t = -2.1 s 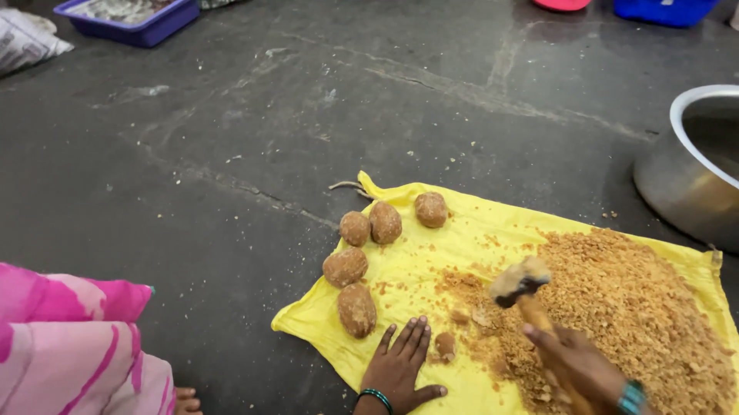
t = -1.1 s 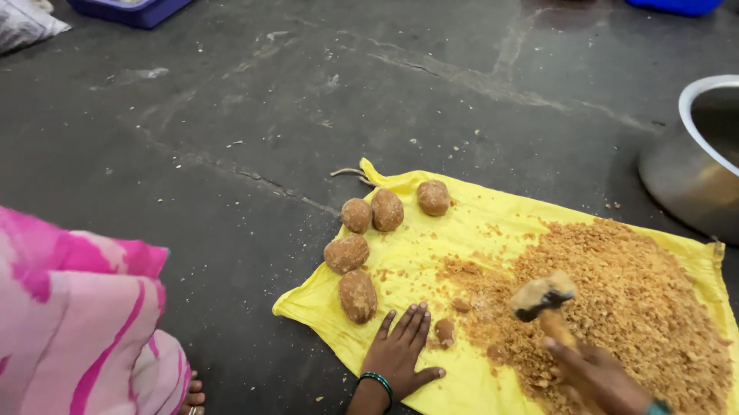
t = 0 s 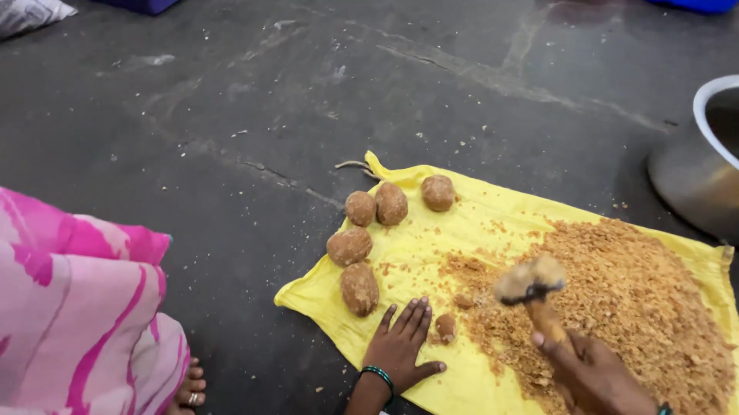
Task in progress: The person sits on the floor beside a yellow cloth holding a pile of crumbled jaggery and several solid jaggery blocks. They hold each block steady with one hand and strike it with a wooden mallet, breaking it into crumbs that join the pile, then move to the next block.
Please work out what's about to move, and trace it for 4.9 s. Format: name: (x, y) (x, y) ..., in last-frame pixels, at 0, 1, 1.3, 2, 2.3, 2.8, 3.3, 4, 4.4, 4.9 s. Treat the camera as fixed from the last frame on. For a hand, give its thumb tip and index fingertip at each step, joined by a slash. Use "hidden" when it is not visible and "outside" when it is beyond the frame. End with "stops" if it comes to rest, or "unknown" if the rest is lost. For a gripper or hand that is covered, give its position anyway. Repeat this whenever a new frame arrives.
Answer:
wooden-handled mallet: (543, 314) (505, 301) (483, 302) (542, 335) (533, 326) (516, 336) (495, 321) (493, 315) (492, 321) (493, 315)
small jaggery chunk: (446, 326) (446, 326) (446, 326) (446, 326) (445, 327) (467, 304) hidden hidden hidden hidden
left hand: (446, 368)/(426, 308) (447, 368)/(428, 304) (449, 369)/(428, 305) (448, 367)/(428, 304) (445, 353)/(428, 304) (447, 352)/(419, 291) (446, 364)/(420, 299) stops
right hand: (538, 338)/(548, 353) (500, 318)/(516, 344) (476, 317)/(494, 334) (541, 357)/(550, 383) (520, 341)/(537, 351) (511, 359)/(519, 370) (491, 333)/(497, 345) (488, 328)/(507, 356) (491, 328)/(503, 346) (483, 330)/(491, 336)

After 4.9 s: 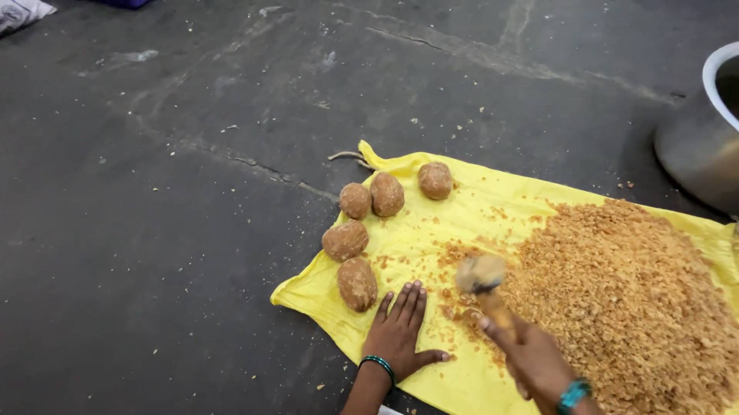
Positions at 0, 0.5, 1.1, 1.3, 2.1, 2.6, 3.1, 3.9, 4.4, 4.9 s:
wooden-handled mallet: (494, 307) (504, 285) (470, 317) (499, 307) (476, 340) (502, 340) (508, 333) (538, 320) (539, 325) (518, 313)
right hand: (484, 323)/(493, 328) (490, 290)/(503, 321) (460, 331)/(478, 351) (495, 318)/(515, 347) (469, 354)/(483, 375) (495, 355)/(512, 376) (500, 346)/(515, 369) (537, 339)/(552, 376) (535, 339)/(552, 371) (515, 325)/(530, 357)

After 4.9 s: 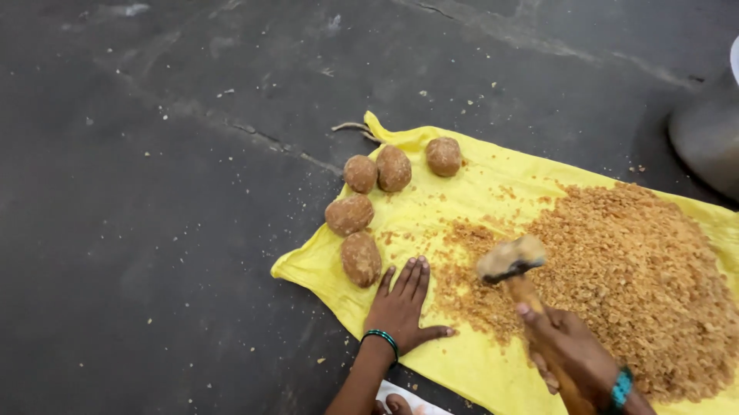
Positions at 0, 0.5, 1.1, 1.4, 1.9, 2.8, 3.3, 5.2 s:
wooden-handled mallet: (524, 293) (497, 289) (521, 293) (491, 315) (499, 322) (556, 338) (581, 271) hidden
left hand: (454, 333)/(424, 261) (453, 331)/(421, 260) (453, 335)/(420, 262) (454, 332)/(423, 259) (457, 341)/(422, 261) (454, 324)/(423, 261) (453, 320)/(424, 261) (472, 271)/(427, 242)
right hand: (521, 305)/(533, 337) (493, 299)/(503, 326) (516, 308)/(533, 340) (480, 328)/(499, 352) (493, 334)/(510, 356) (551, 355)/(560, 362) (575, 281)/(577, 317) unknown

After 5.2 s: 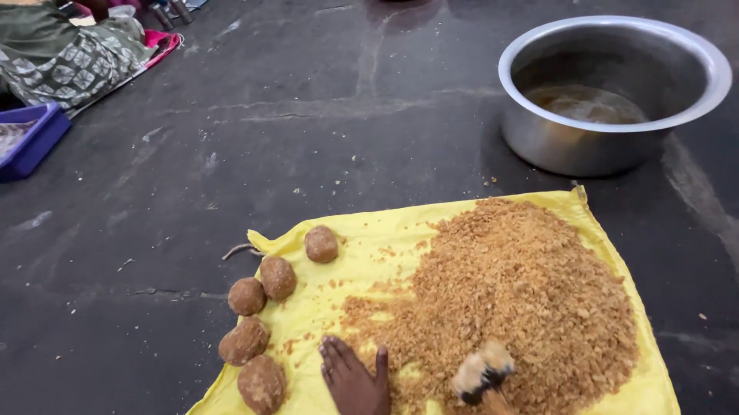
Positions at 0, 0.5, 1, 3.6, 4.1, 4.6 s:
wooden-handled mallet: hidden hidden (469, 400) outside hidden hidden
round brown jaggery block: (321, 244) (321, 244) (321, 244) (364, 351) (374, 340) (381, 348)
left hand: (383, 346)/(333, 336) (461, 265)/(426, 257) (415, 235)/(401, 229) (360, 392)/(338, 331) (387, 371)/(355, 326) (384, 390)/(359, 337)

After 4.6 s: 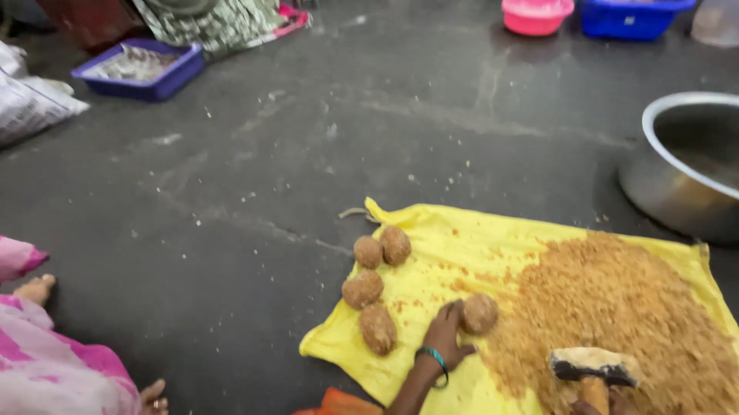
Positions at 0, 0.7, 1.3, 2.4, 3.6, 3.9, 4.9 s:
wooden-handled mallet: hidden (542, 310) (527, 318) (535, 330) (562, 319) (520, 333) (527, 319)
round brown jaggery block: (478, 314) (477, 304) (478, 310) (478, 310) (461, 298) (462, 297) (446, 266)
left hand: (475, 349)/(458, 299) (445, 285)/(473, 298) (443, 288)/(461, 310) (450, 281)/(454, 308) (441, 299)/(449, 312) (448, 293)/(441, 306) (440, 281)/(438, 292)

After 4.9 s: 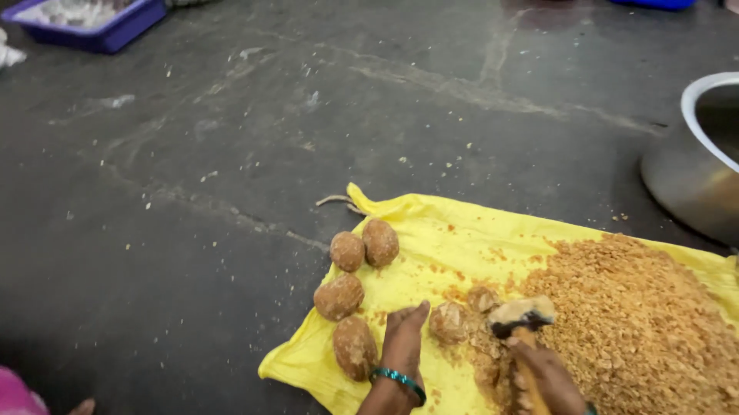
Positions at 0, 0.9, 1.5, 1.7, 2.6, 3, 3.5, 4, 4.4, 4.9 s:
wooden-handled mallet: (524, 342) (498, 355) (534, 366) (579, 352) (624, 367) (565, 384) (575, 370) (558, 378) (557, 380) (516, 396)
left hand: (425, 299)/(423, 310) (428, 299)/(437, 309) (419, 299)/(423, 311) (410, 299)/(415, 305) (414, 304)/(415, 308) (429, 303)/(434, 313) (415, 364)/(416, 368) outside/(441, 390) outside (443, 399)/(436, 371)
right hand: (523, 339)/(523, 353) (500, 361)/(493, 361) (528, 381)/(536, 368) (556, 369)/(549, 369) (614, 369)/(600, 374) (558, 381)/(550, 391) (565, 364)/(562, 383) (545, 376)/(541, 381) (558, 368)/(549, 381) (507, 397)/(503, 392)

